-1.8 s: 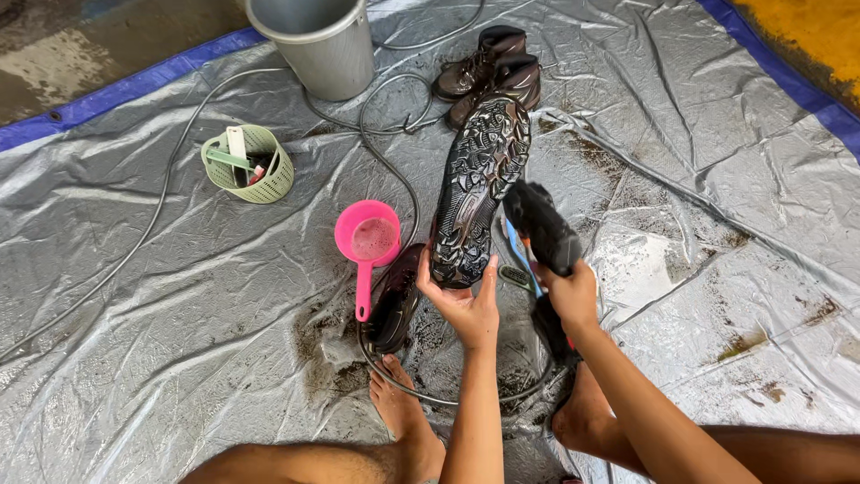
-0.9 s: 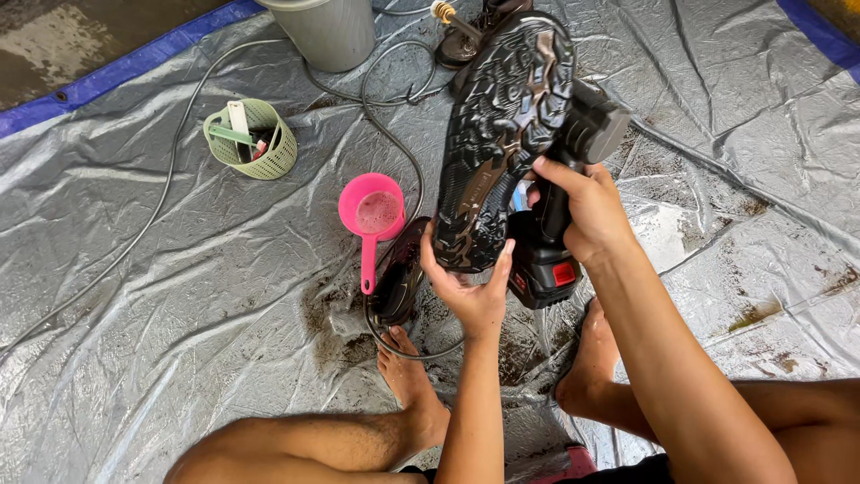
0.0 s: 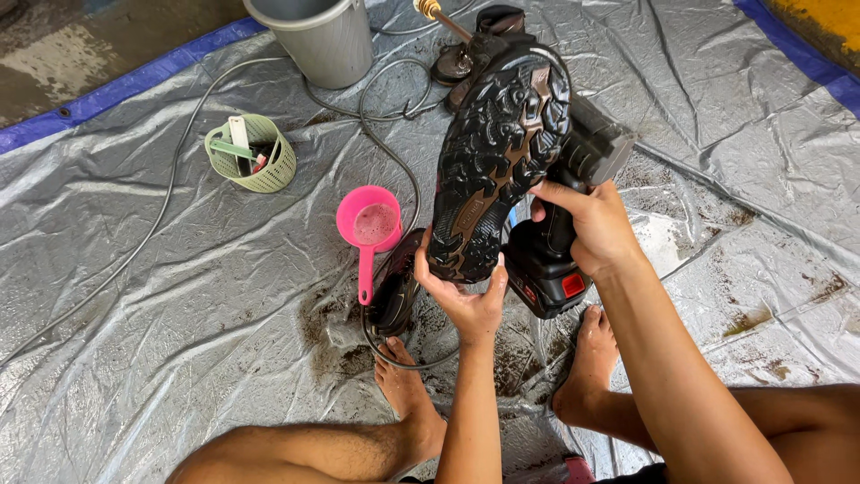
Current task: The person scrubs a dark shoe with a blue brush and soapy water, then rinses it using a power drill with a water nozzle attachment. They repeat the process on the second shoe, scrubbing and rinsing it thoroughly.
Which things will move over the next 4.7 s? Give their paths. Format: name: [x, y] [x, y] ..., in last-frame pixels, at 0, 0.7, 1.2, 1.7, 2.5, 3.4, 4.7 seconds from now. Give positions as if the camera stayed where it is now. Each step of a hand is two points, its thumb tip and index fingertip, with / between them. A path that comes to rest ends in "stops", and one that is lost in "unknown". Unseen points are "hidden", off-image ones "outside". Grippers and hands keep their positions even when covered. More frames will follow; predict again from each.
dark brown hiking boot: [497, 161] [489, 184] [488, 185] [470, 185] [456, 196] [483, 201] [470, 215]
black cordless pressure washer gun: [571, 181] [567, 183] [566, 183] [554, 187] [572, 210] [570, 215] [614, 258]
left hand: [502, 257]/[425, 238] [502, 260]/[428, 246] [502, 253]/[425, 245] [486, 251]/[446, 240] [477, 236]/[437, 221] [495, 255]/[462, 230] [489, 255]/[455, 242]
right hand: [533, 189]/[539, 172] [530, 201]/[533, 182] [530, 206]/[533, 187] [522, 212]/[528, 200] [549, 233]/[557, 221] [542, 231]/[551, 228] [610, 278]/[630, 290]

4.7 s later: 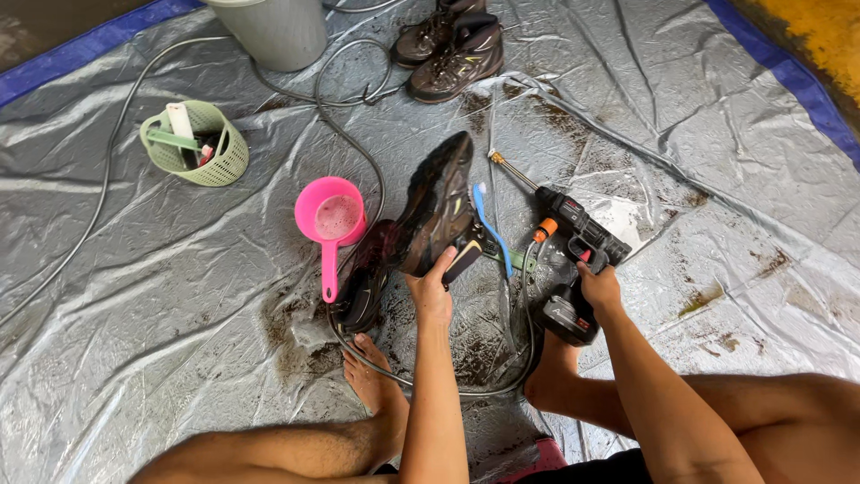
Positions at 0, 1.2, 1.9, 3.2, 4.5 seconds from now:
dark brown hiking boot: [438, 206] [469, 203] [463, 205] [324, 222] [243, 180]
left hand: [458, 247]/[424, 234] [483, 254]/[450, 228] [485, 261]/[460, 232] [310, 252]/[299, 243] [189, 200]/[224, 211]
right hand: [578, 262]/[597, 273] [471, 205]/[489, 227] [462, 203]/[481, 221] [333, 216]/[356, 208] [227, 190]/[228, 178]

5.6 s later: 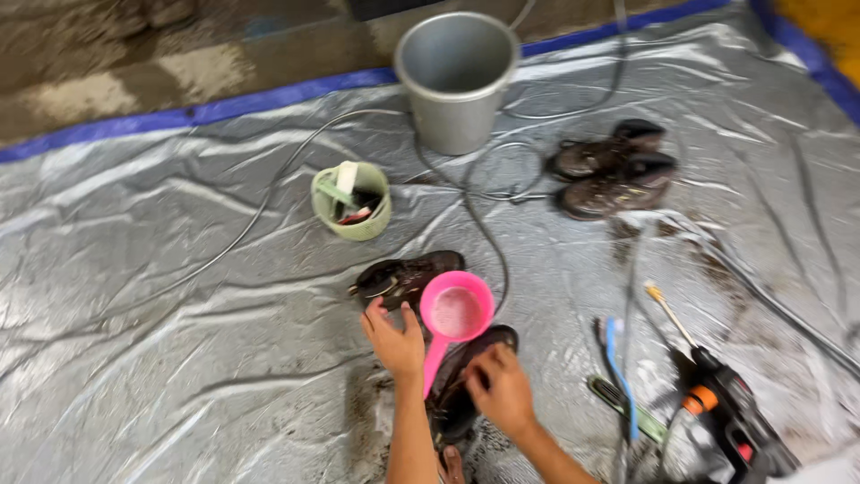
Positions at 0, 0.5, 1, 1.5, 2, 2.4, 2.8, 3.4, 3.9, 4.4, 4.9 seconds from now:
dark brown hiking boot: [464, 383] [520, 393] [576, 395] [570, 392] [560, 394] [563, 400] [562, 401] [560, 401] [563, 404] [577, 417] [560, 404]
left hand: [403, 307]/[383, 300] [547, 392]/[542, 390] [592, 454]/[593, 425] [569, 413]/[582, 408] [582, 425]/[570, 415] [572, 434]/[564, 424] [567, 407]/[574, 400] [558, 397]/[562, 391] [572, 385]/[569, 394] [617, 387]/[616, 359] [548, 389]/[510, 333]
right hand: [471, 371]/[469, 369] [533, 417]/[535, 399] [600, 435]/[591, 423] [606, 429]/[595, 422] [579, 428]/[598, 436] [592, 447]/[603, 432] [576, 428]/[582, 414] [575, 425]/[575, 422] [618, 388]/[615, 397] [613, 414]/[616, 385] [595, 419]/[598, 415]

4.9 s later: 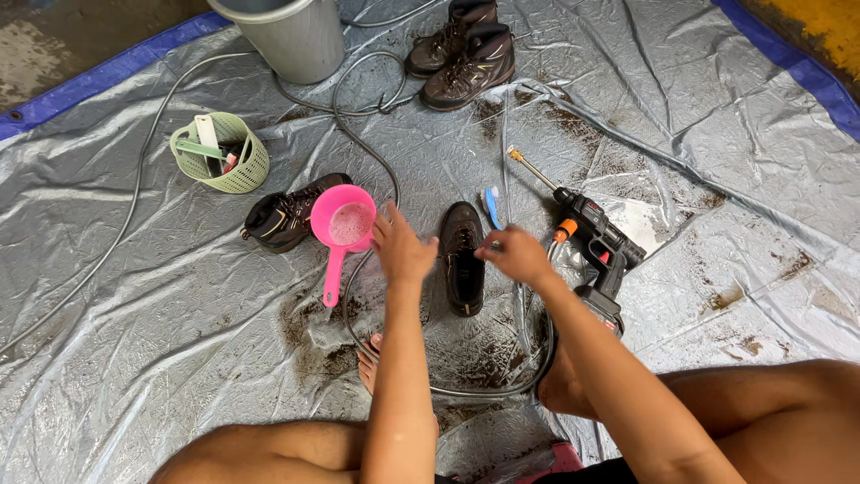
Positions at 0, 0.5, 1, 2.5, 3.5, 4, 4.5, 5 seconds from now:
dark brown hiking boot: [464, 258] [464, 255] [463, 251] [453, 255] [430, 253] [423, 255] stops
blue long-handled brush: [492, 210] [492, 210] [492, 210] [492, 210] [497, 181] [465, 164] stops
green scrub brush with black bristles: [531, 261] [531, 261] [531, 261] [531, 261] [531, 261] [527, 260] [519, 263] [515, 235]
left hand: [435, 242]/[389, 205] [449, 259]/[447, 243] [447, 258]/[443, 248] [444, 243]/[447, 246] [426, 264]/[428, 239] [507, 257]/[506, 246] [497, 258]/[502, 243] [508, 234]/[508, 220]
right hand: [478, 253]/[482, 250] [474, 273]/[476, 261] [463, 262]/[468, 257] [484, 241]/[495, 242] [528, 227]/[529, 205] [558, 249]/[567, 243] [606, 261]/[620, 264] [600, 276]/[613, 277]

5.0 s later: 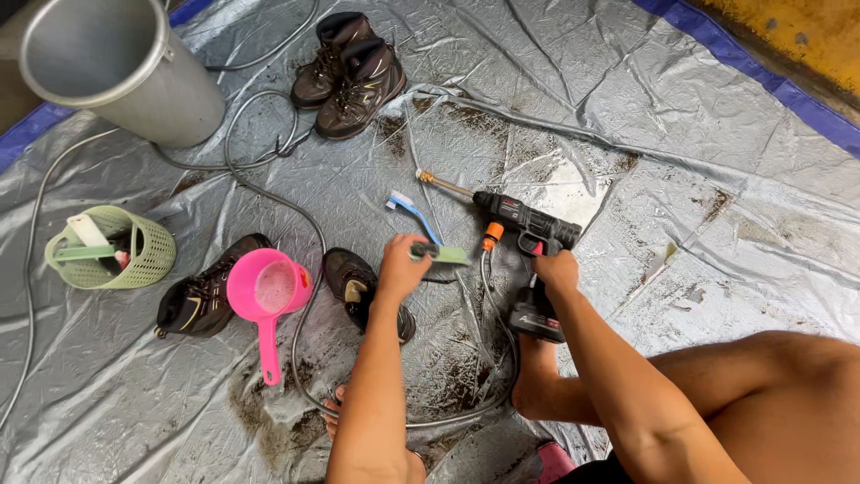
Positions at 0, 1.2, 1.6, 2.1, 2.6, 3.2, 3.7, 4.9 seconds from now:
black cordless pressure washer gun: [532, 231] [416, 250] [412, 252] [410, 254] [418, 249] [422, 253] [400, 272] [482, 213]
green scrub brush with black bristles: [441, 253] [255, 238] [268, 251] [275, 245] [282, 250] [284, 258] [287, 254] [319, 232]
left hand: [430, 259]/[427, 244] [258, 217]/[239, 209] [260, 222]/[249, 217] [272, 227]/[269, 222] [273, 232]/[270, 225] [283, 240]/[281, 233] [282, 249]/[287, 232] [295, 221]/[292, 216]
right hand: [535, 268]/[550, 264] [436, 282]/[450, 282] [445, 287]/[450, 275] [444, 287]/[453, 277] [448, 274]/[451, 267] [454, 276]/[468, 276] [444, 283]/[437, 280] [478, 226]/[487, 230]

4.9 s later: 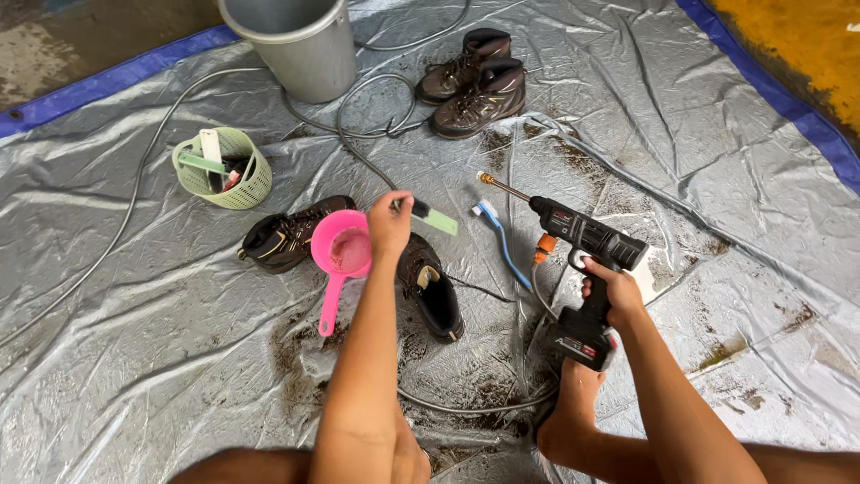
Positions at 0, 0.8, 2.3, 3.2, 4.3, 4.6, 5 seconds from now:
dark brown hiking boot: [431, 288] [431, 288] [411, 281] [402, 270] [424, 286] [429, 272] [415, 268]
blue long-handled brush: [501, 242] [501, 242] [406, 217] [257, 259] [386, 389] [393, 317] hidden
green scrub brush with black bristles: [430, 215] [477, 256] [489, 280] stops
left hand: [412, 198]/[410, 193] [463, 236]/[462, 235] [423, 286]/[418, 272] [438, 301]/[424, 276] [453, 316]/[443, 264] [451, 313]/[450, 261] [435, 314]/[442, 262]
right hand: [581, 260]/[585, 267] [599, 271]/[614, 286] [481, 244]/[491, 232] [367, 255]/[376, 257] [506, 312]/[502, 308] [456, 294]/[459, 285] [449, 287]/[450, 275]

